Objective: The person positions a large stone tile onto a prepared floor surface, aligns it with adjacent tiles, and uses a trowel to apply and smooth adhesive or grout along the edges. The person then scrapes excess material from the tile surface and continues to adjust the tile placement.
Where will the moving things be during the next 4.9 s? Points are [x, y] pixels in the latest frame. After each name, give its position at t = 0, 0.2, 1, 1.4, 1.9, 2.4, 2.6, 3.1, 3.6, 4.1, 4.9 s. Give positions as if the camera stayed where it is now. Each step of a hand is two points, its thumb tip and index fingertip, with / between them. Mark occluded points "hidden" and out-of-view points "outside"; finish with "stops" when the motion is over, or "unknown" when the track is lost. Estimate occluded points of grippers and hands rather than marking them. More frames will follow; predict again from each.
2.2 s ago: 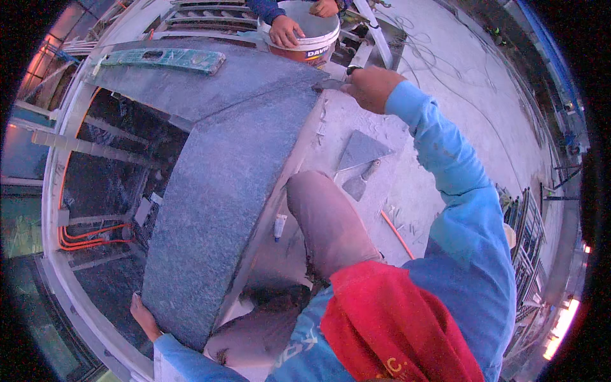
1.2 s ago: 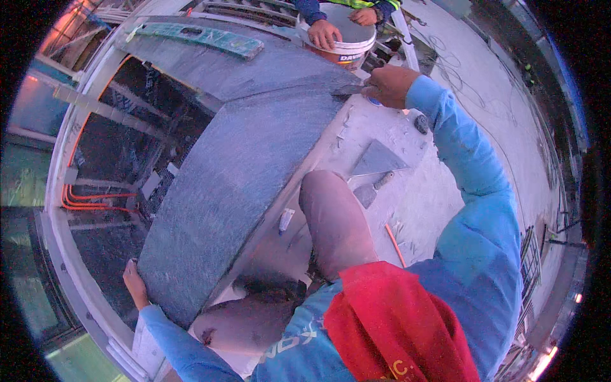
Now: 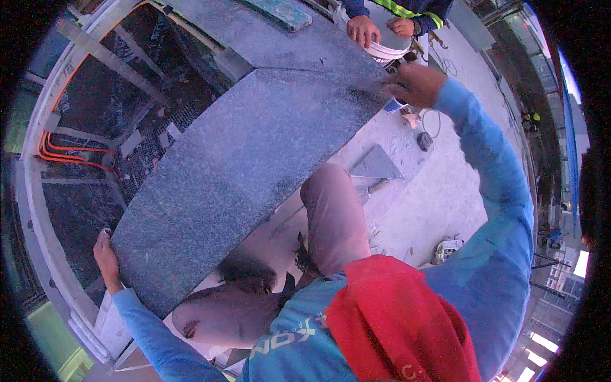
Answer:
narrow putty knife with dark handle: [380, 87] [335, 64] [317, 66] [297, 66] [287, 72] [316, 77] [316, 65] [299, 50] [309, 53] [350, 63] [394, 88]
right hand: [390, 90]/[396, 89] [347, 66]/[353, 63] [325, 68]/[329, 63] [300, 72]/[309, 62] [289, 76]/[300, 67] [314, 80]/[322, 74] [318, 62]/[325, 58] [302, 55]/[313, 49] [305, 49]/[312, 39] [359, 66]/[370, 60] [400, 98]/[408, 97]

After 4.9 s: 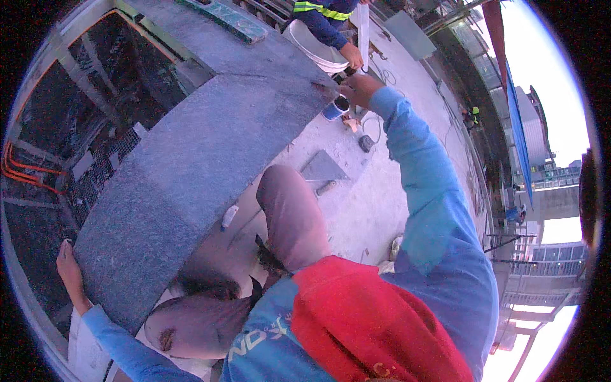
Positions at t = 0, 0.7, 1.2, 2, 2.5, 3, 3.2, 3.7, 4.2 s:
narrow putty knife with dark handle: [336, 89] [349, 101] [342, 95] [336, 93] [336, 90] [347, 99] [351, 102] [353, 101] [331, 75]
right hand: [342, 96]/[349, 96] [351, 104]/[364, 109] [342, 102]/[351, 98] [341, 100]/[348, 99] [339, 95]/[350, 97] [351, 106]/[357, 109] [351, 104]/[361, 106] [350, 100]/[357, 101] [334, 81]/[337, 77]

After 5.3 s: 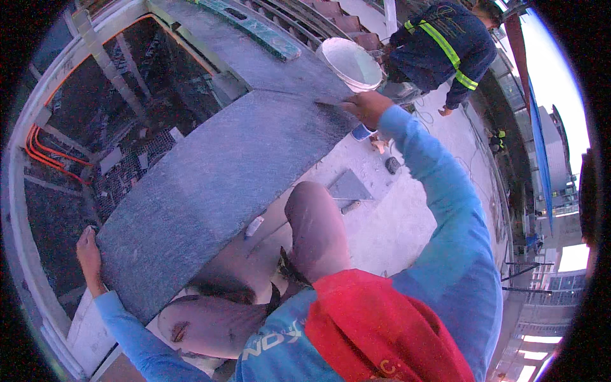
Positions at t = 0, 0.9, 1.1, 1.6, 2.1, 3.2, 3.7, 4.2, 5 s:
narrow putty knife with dark handle: [342, 103] [360, 124] [325, 141] [193, 246] [136, 300] [119, 298] [296, 204] [256, 220] [218, 270]
left hand: [91, 234]/[88, 228] [89, 224]/[87, 219] [90, 222]/[87, 217] [92, 223]/[92, 225] [95, 216]/[98, 219] [96, 213]/[97, 206] [94, 216]/[94, 212] [89, 215]/[91, 212] [94, 218]/[98, 220]
right hand: [343, 105]/[346, 105] [362, 130]/[360, 117] [330, 148]/[324, 130] [198, 247]/[181, 228] [145, 296]/[131, 281] [128, 290]/[117, 275] [302, 216]/[297, 197] [268, 227]/[267, 215] [232, 277]/[218, 266]

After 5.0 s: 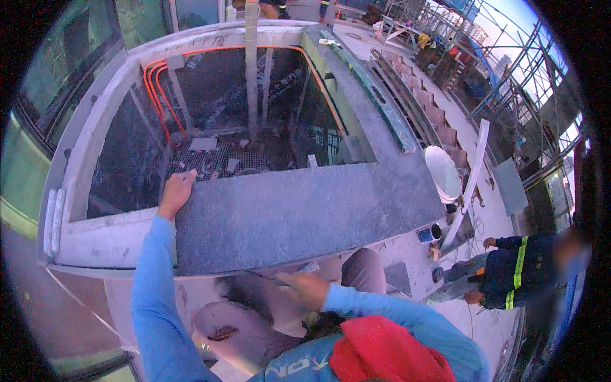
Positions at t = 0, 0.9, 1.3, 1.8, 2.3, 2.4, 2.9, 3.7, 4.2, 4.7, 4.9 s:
narrow putty knife with dark handle: [277, 279] [275, 283] [232, 289] [297, 300] [271, 288] [286, 282] [312, 278] [373, 256] [413, 246] [401, 247] [423, 237]
left hand: [194, 171]/[192, 176] [177, 168]/[178, 169] [179, 169]/[181, 167] [174, 170]/[174, 168] [178, 173]/[178, 171] [177, 173]/[176, 172] [176, 172]/[176, 173] [174, 172]/[176, 175] [172, 173]/[173, 175] stops
right hand: [286, 291]/[278, 277] [277, 295]/[272, 279] [229, 303]/[223, 287] [281, 309]/[278, 296] [270, 282]/[264, 278] [289, 279]/[280, 277] [315, 270]/[308, 269] [390, 242]/[378, 244] [413, 242]/[407, 242] [423, 233]/[411, 235] [426, 232]/[414, 234]

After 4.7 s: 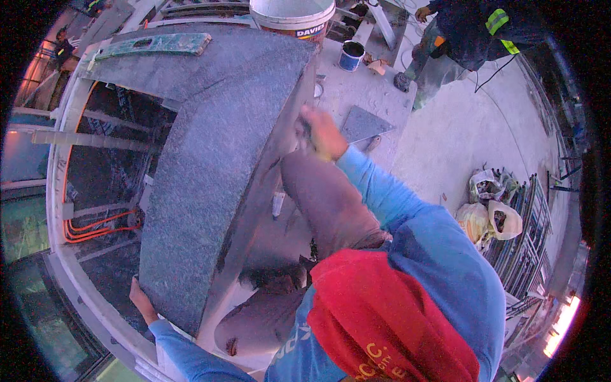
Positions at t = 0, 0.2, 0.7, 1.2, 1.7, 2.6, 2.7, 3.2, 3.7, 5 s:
narrow putty knife with dark handle: [303, 126] [315, 89] [344, 71] [307, 115] [320, 90] [252, 240] [241, 269] [247, 266] [214, 335] [144, 233]
left hand: [135, 281]/[136, 276] [133, 280]/[135, 274] [134, 281]/[134, 276] [134, 281]/[134, 276] [135, 281]/[134, 275] [136, 282]/[138, 277] [137, 281]/[139, 277] [137, 276]/[139, 273] [138, 275]/[139, 270] [126, 312]/[137, 306]
right hand: [309, 87]/[300, 102] [311, 82]/[301, 98] [343, 79]/[343, 65] [320, 109]/[317, 100] [324, 98]/[319, 86] [269, 236]/[265, 232] [258, 261]/[255, 258] [262, 266]/[254, 259] [227, 338]/[224, 331] [152, 232]/[142, 225]

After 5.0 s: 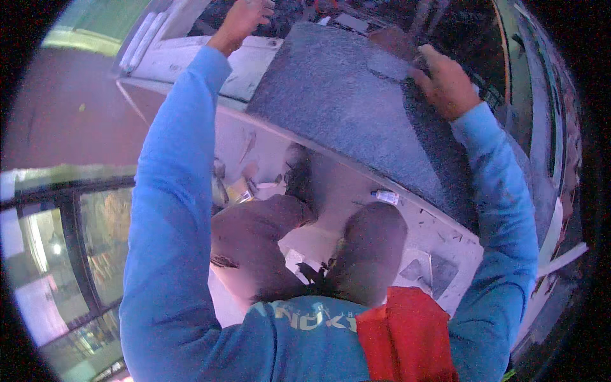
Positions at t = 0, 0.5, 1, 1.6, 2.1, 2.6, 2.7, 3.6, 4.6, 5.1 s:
narrow putty knife with dark handle: [412, 56] [401, 55] [423, 43] [205, 222] [219, 285] [264, 284] [266, 285] [318, 306] [420, 272] [423, 273]
wide putty knife with wooden handle: [421, 279] [421, 279] [421, 279] [421, 279] [421, 279] [421, 279] [421, 279] [413, 266] [436, 286] [438, 284]
left hand: outside/[268, 10] [80, 145]/[94, 133] [133, 118]/[135, 116] [205, 255]/[210, 255] [213, 299]/[220, 294] [258, 292]/[258, 291] [264, 295]/[265, 295] [314, 312]/[314, 313] [419, 280]/[416, 274] [423, 277]/[418, 276]
right hand: [416, 70]/[422, 57] [402, 63]/[404, 47] [425, 54]/[428, 31] [191, 214]/[201, 205] [205, 290]/[223, 280] [368, 324]/[369, 321] [387, 313]/[389, 311] [417, 272]/[420, 265] [429, 291]/[431, 287] [433, 286]/[435, 281]

